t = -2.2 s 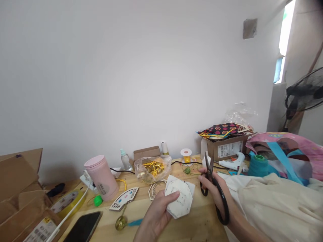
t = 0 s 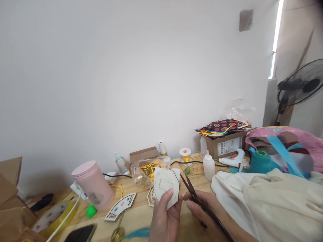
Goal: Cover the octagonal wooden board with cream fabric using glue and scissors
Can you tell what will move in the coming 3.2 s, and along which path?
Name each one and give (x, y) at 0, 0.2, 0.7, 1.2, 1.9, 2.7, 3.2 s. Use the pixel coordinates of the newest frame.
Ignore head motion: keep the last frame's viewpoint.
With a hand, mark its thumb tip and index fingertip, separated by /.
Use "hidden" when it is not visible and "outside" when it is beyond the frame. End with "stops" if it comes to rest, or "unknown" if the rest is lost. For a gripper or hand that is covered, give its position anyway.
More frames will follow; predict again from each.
left hand: (171, 190)/(163, 176) (173, 189)/(166, 177) (172, 188)/(164, 176) (177, 186)/(165, 172) stops
right hand: (188, 201)/(185, 203) (187, 200)/(186, 207) (186, 203)/(184, 203) (186, 207)/(189, 215) (188, 198)/(198, 219) (187, 199)/(199, 216) (186, 201)/(194, 215)

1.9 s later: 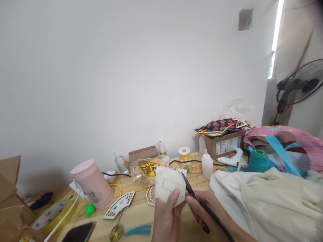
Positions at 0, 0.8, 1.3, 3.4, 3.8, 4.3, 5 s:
octagonal board covered with cream fabric: (171, 186) (170, 186) (169, 187) (172, 186) (170, 185) (161, 183) (164, 184)
left hand: (177, 187)/(165, 172) (177, 187)/(164, 172) (176, 187)/(164, 173) (178, 187)/(165, 173) (177, 186)/(164, 173) (167, 184)/(160, 173) (167, 183)/(169, 178)
right hand: (186, 196)/(196, 217) (185, 197)/(196, 214) (184, 199)/(192, 213) (188, 196)/(193, 213) (192, 196)/(193, 208) (194, 189)/(188, 203) (197, 182)/(191, 219)

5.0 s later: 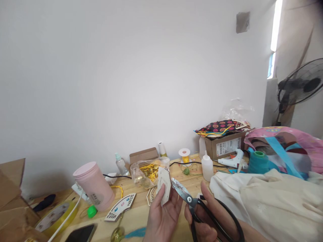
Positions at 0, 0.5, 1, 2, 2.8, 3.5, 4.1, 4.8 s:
black scissors: (197, 206) (198, 202) (197, 202) (212, 184) (212, 184) (209, 188) (196, 192) (198, 205)
octagonal board covered with cream fabric: (164, 186) (162, 185) (170, 187) (180, 195) (176, 188) (171, 187) (168, 185) (162, 184)
left hand: (167, 185)/(169, 180) (166, 185)/(168, 179) (173, 187)/(175, 178) (182, 192)/(181, 185) (173, 187)/(186, 190) (172, 187)/(184, 188) (170, 186)/(163, 171) (162, 186)/(160, 177)
right hand: (196, 184)/(190, 221) (198, 181)/(192, 213) (195, 181)/(192, 209) (211, 167)/(203, 178) (208, 169)/(202, 176) (202, 173)/(198, 183) (195, 189)/(186, 185) (188, 214)/(182, 194)

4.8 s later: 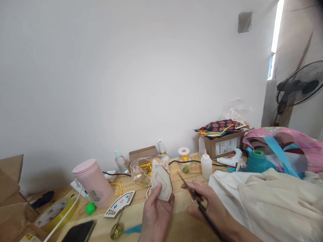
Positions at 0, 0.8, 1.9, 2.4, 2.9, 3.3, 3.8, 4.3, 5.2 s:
octagonal board covered with cream fabric: (162, 182) (158, 181) (166, 187) (166, 187) (167, 187) (167, 187) (167, 187) (167, 187) (163, 186)
left hand: (162, 183)/(160, 175) (158, 183)/(154, 176) (170, 183)/(162, 172) (170, 183)/(161, 170) (170, 183)/(160, 170) (171, 183)/(162, 171) (171, 184)/(163, 172) (171, 184)/(162, 170) (166, 183)/(158, 172)
right hand: (188, 210)/(182, 191) (186, 201)/(189, 203) (186, 197)/(194, 212) unknown

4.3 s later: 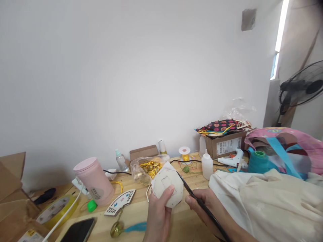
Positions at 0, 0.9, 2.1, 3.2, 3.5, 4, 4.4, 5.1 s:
right hand: (184, 197)/(199, 210) (188, 198)/(191, 210) (186, 193)/(192, 209) (185, 196)/(197, 209) (184, 197)/(198, 209) (187, 205)/(191, 210) (187, 204)/(191, 209) (185, 201)/(194, 209)

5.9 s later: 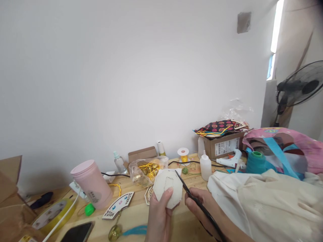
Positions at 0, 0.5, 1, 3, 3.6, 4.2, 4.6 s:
black scissors: (193, 198) (195, 200) (191, 199) hidden (192, 198) (194, 193) (196, 190)
octagonal board covered with cream fabric: (168, 188) (168, 189) (164, 187) (173, 191) (171, 191) (171, 190) (174, 191)
left hand: (170, 185)/(162, 173) (171, 186)/(163, 174) (167, 186)/(161, 176) (177, 191)/(168, 178) (175, 189)/(167, 178) (175, 189)/(167, 179) (179, 188)/(175, 182)

